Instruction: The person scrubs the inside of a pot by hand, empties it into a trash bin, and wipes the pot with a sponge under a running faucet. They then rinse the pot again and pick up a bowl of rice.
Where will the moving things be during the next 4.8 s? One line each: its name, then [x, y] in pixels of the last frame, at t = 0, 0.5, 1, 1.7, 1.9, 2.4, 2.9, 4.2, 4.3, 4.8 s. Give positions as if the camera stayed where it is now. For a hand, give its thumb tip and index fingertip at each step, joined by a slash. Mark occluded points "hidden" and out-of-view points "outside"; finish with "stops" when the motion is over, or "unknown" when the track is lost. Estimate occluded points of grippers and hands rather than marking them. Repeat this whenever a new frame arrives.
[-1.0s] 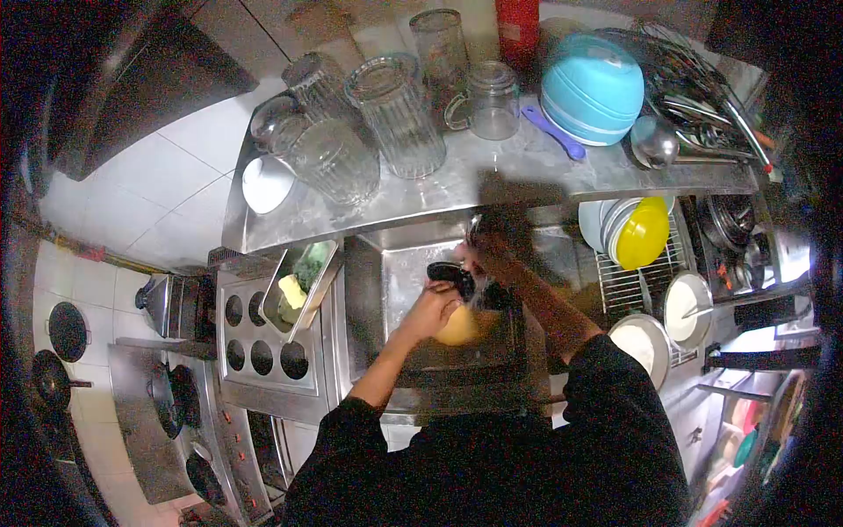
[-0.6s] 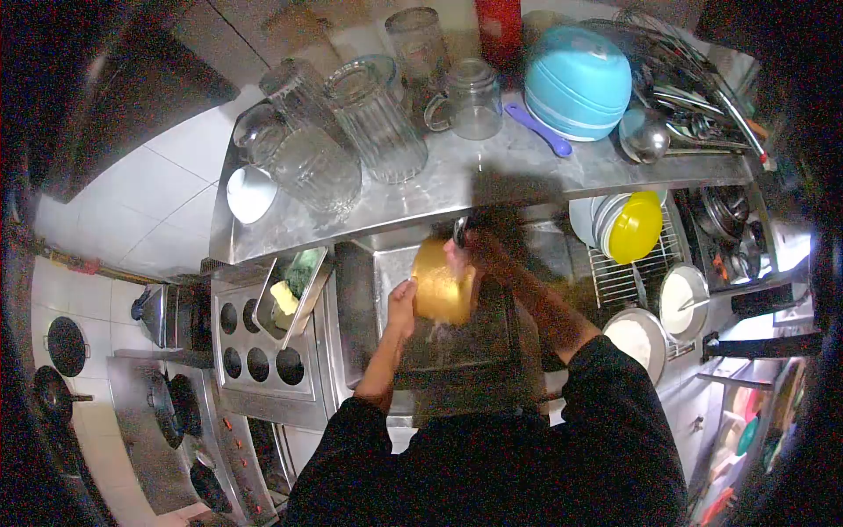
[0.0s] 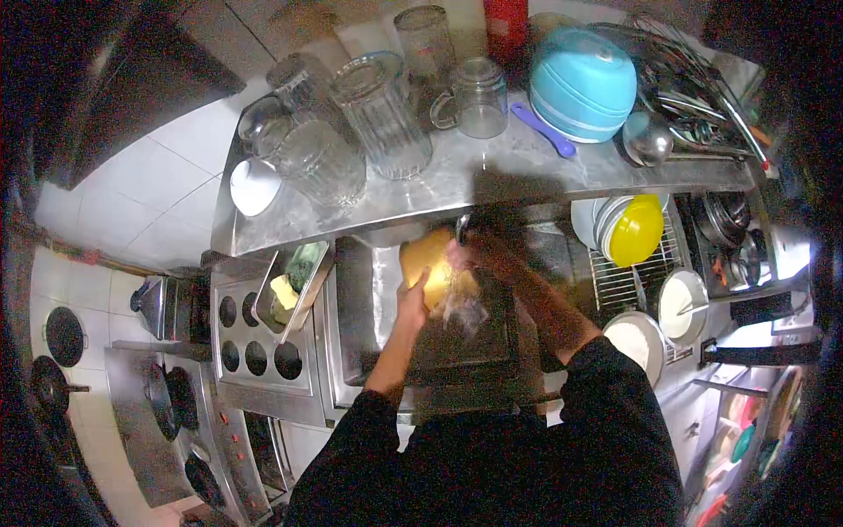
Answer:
gold pot with black interior: [436, 269] [429, 257] [452, 270] [451, 271] [443, 264] [436, 278] [456, 289] [457, 271] [456, 270] [432, 268]
left hand: [425, 263]/[430, 260] [445, 301]/[444, 292] [440, 312]/[448, 303] [431, 310]/[438, 301] [425, 308]/[433, 297] [436, 305]/[436, 293] [415, 291]/[441, 288] [460, 316]/[458, 308] [461, 315]/[458, 309] [453, 299]/[448, 292]
right hand: [463, 251]/[456, 264] [462, 238]/[451, 251] [459, 239]/[448, 249] [465, 266]/[457, 275] [462, 259]/[455, 269] [459, 255]/[448, 267] [463, 248]/[453, 260] [468, 235]/[451, 245] [473, 230]/[455, 238] [462, 247]/[450, 259]

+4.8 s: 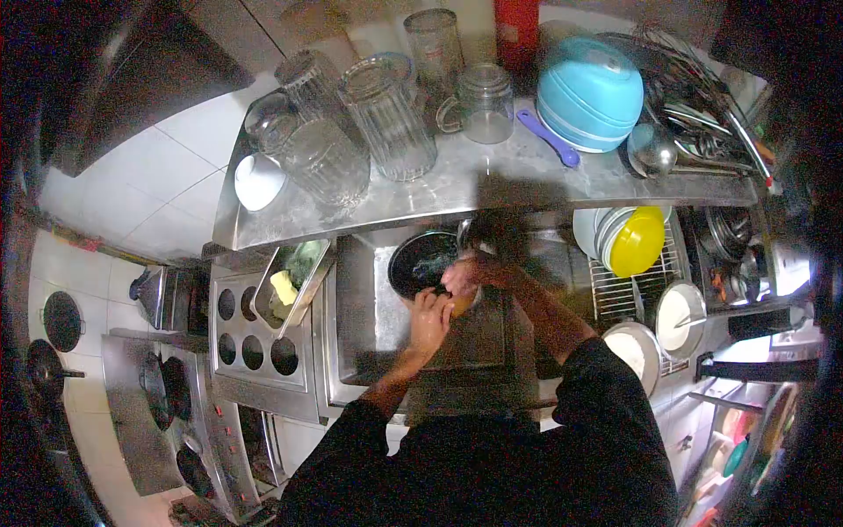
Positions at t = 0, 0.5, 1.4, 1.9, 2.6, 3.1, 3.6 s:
gold pot with black interior: [432, 270] [435, 312] [384, 355] [387, 366] [406, 338] [458, 378] [521, 366]
metal bowl of rice: [628, 356] [628, 356] [628, 356] [628, 356] [628, 356] [619, 361] [614, 368]
left hand: [451, 302]/[447, 295] [411, 317]/[409, 323] [365, 379]/[401, 366] [369, 388]/[403, 373] [364, 339]/[378, 333] [454, 399]/[419, 395] [529, 404]/[504, 406]
right hand: [463, 251]/[450, 262] [464, 251]/[466, 241] [516, 209]/[523, 202] [476, 243]/[475, 227] [542, 388]/[534, 388] [622, 404]/[606, 400] [620, 406]/[606, 394]

